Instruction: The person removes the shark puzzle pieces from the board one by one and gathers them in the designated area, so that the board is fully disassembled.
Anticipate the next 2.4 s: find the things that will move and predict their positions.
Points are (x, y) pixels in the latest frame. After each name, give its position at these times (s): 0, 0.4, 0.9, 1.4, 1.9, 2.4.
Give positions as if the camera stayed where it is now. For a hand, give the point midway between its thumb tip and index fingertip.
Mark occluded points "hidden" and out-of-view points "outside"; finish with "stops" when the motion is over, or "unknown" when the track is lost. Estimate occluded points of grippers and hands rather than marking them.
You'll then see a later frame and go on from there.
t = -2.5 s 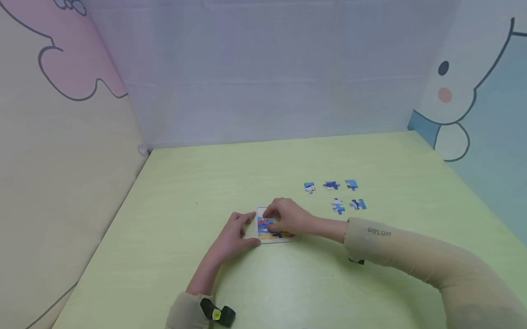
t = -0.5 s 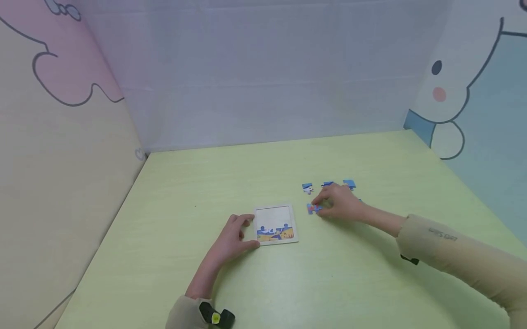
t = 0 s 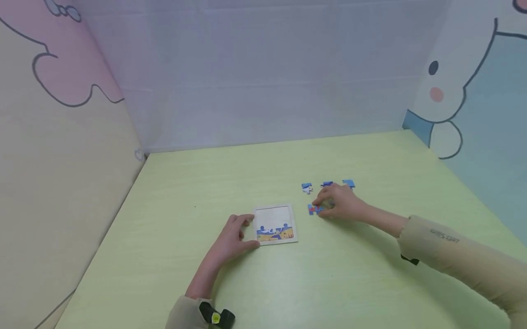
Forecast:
right hand: (315, 211) (315, 211) (315, 211) (315, 211) (312, 210) (290, 214)

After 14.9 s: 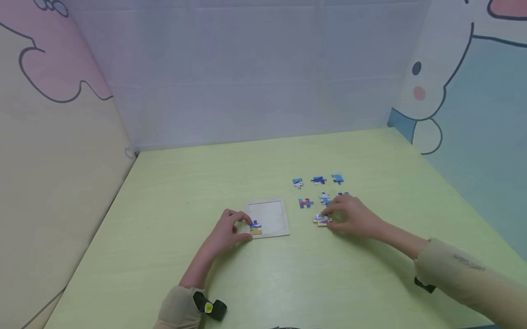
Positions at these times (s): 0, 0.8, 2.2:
blue, white and yellow edge puzzle piece: (322, 220) (332, 220) (333, 220)

